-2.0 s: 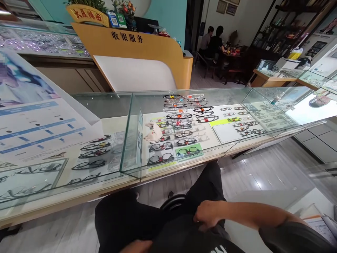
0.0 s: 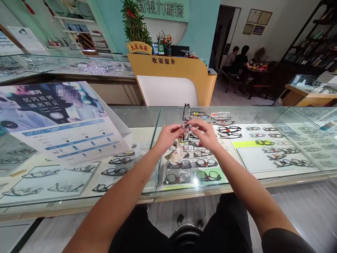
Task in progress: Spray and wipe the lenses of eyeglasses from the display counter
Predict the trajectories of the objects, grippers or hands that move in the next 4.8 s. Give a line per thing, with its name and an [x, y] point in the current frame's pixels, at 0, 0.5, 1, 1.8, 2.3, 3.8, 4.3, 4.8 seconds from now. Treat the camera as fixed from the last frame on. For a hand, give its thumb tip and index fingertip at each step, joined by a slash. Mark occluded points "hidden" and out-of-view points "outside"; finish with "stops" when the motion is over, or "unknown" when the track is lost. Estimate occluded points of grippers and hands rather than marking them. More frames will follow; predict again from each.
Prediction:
dark-framed eyeglasses: [186, 122] [189, 124] [188, 126] [192, 125] [197, 119] hidden hidden [186, 115]
small white spray bottle: [326, 126] [326, 126] [326, 126] [326, 126] [326, 126] [326, 126] [334, 119] [283, 96]
left hand: [187, 127]/[186, 129] [192, 133]/[186, 131] [189, 136]/[181, 135] [187, 129]/[186, 132] [184, 128]/[180, 129] unknown
right hand: [189, 127]/[187, 124] [191, 125]/[190, 127] [190, 129]/[192, 132] [196, 124]/[198, 127] [198, 121]/[199, 124] [305, 112]/[316, 109] [326, 116]/[327, 119] [277, 97]/[277, 98]

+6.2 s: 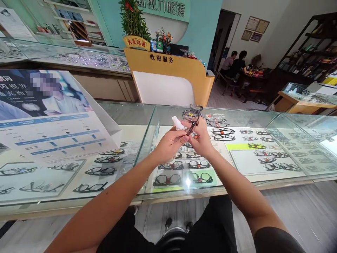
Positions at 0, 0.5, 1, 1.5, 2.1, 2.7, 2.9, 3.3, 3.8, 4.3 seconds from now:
dark-framed eyeglasses: [192, 117] [191, 113] [208, 117] [207, 116] [197, 120] [192, 127] [190, 129] [183, 134] [190, 127] [195, 123]
small white spray bottle: [180, 126] [180, 129] [181, 129] [174, 124] [172, 124] [161, 129] [161, 130] [165, 130] [167, 134] [160, 120]
left hand: [191, 135]/[191, 143] [191, 137]/[191, 143] [190, 139]/[195, 135] [181, 125]/[176, 119] [171, 117]/[176, 121] [155, 108]/[163, 136] [158, 110]/[163, 136] [171, 121]/[165, 137] [175, 125]/[166, 141] [163, 116]/[164, 128]
right hand: [180, 134]/[176, 126] [196, 119]/[188, 116] [211, 110]/[203, 112] [209, 112]/[205, 115] [198, 120]/[197, 124] [190, 125]/[190, 130] [188, 128]/[189, 133] [183, 133]/[186, 140] [191, 125]/[191, 132] [197, 120]/[196, 126]

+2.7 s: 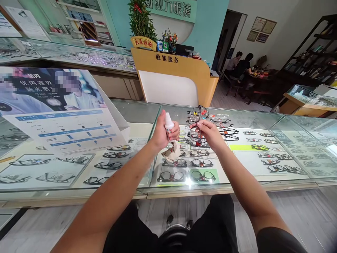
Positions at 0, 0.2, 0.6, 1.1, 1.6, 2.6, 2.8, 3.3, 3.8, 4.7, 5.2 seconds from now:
dark-framed eyeglasses: [198, 125] [196, 127] [189, 132] [197, 125] [201, 121] [206, 119] [203, 119] [204, 120] [195, 127] [191, 133] [190, 133]
small white spray bottle: [169, 126] [169, 126] [172, 127] [174, 130] [167, 117] [159, 119] stops
beige cleaning cloth: [172, 152] [172, 152] [172, 152] [172, 152] [172, 152] [172, 153] [172, 153] [179, 127] [178, 122] [182, 130] [180, 129]
left hand: [164, 106]/[170, 132] [167, 107]/[170, 133] [178, 119]/[171, 134] [182, 122]/[173, 137] [170, 114]/[170, 125] [183, 137]/[170, 139] [180, 148]/[172, 149] [182, 129]/[181, 124] [181, 118]/[179, 116] [189, 125]/[187, 125] [189, 125]/[187, 124]
right hand: [196, 123]/[196, 128] [194, 125]/[194, 131] [190, 130]/[192, 138] [197, 123]/[196, 129] [204, 119]/[202, 124] [207, 117]/[204, 121] [205, 119]/[204, 123] [205, 119]/[205, 124] [197, 125]/[198, 132] [190, 131]/[191, 138] [189, 131]/[190, 138]

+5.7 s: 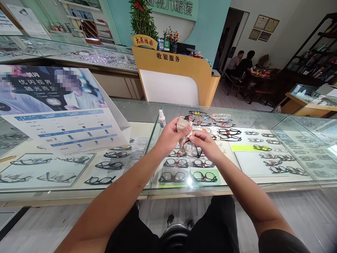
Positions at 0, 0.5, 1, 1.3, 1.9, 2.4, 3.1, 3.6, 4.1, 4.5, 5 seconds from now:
left hand: [194, 127]/[186, 127] [192, 129]/[189, 123] [189, 122]/[185, 130] [195, 132]/[189, 126] [192, 125]/[190, 126] [190, 122]/[185, 129] [191, 123]/[185, 129] [197, 131]/[188, 127] [197, 133]/[189, 126] [191, 124]/[189, 128] [189, 123]/[187, 127]

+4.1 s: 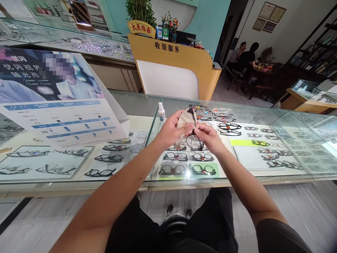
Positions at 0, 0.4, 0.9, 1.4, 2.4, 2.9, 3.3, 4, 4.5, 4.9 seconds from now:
dark-framed eyeglasses: [193, 129] [194, 130] [191, 130] [186, 126] [199, 115] stops
beige cleaning cloth: [185, 123] [184, 126] [183, 126] [178, 122] [190, 132] [189, 134] [189, 137] [187, 135] [185, 133] [188, 132]
left hand: [198, 126]/[190, 120] [192, 117]/[190, 122] [191, 116]/[188, 121] [181, 106]/[183, 115] [192, 119]/[195, 125] [197, 123]/[195, 124] [198, 127]/[197, 123] [194, 119]/[193, 125] [196, 119]/[193, 122] [199, 124]/[195, 122]
right hand: [194, 129]/[194, 136] [195, 130]/[195, 138] [191, 130]/[190, 137] [185, 123]/[183, 131] [202, 114]/[197, 118] [199, 117]/[194, 122] [200, 116]/[196, 120] [196, 118]/[193, 123] [194, 121]/[191, 122] [196, 119]/[194, 121]

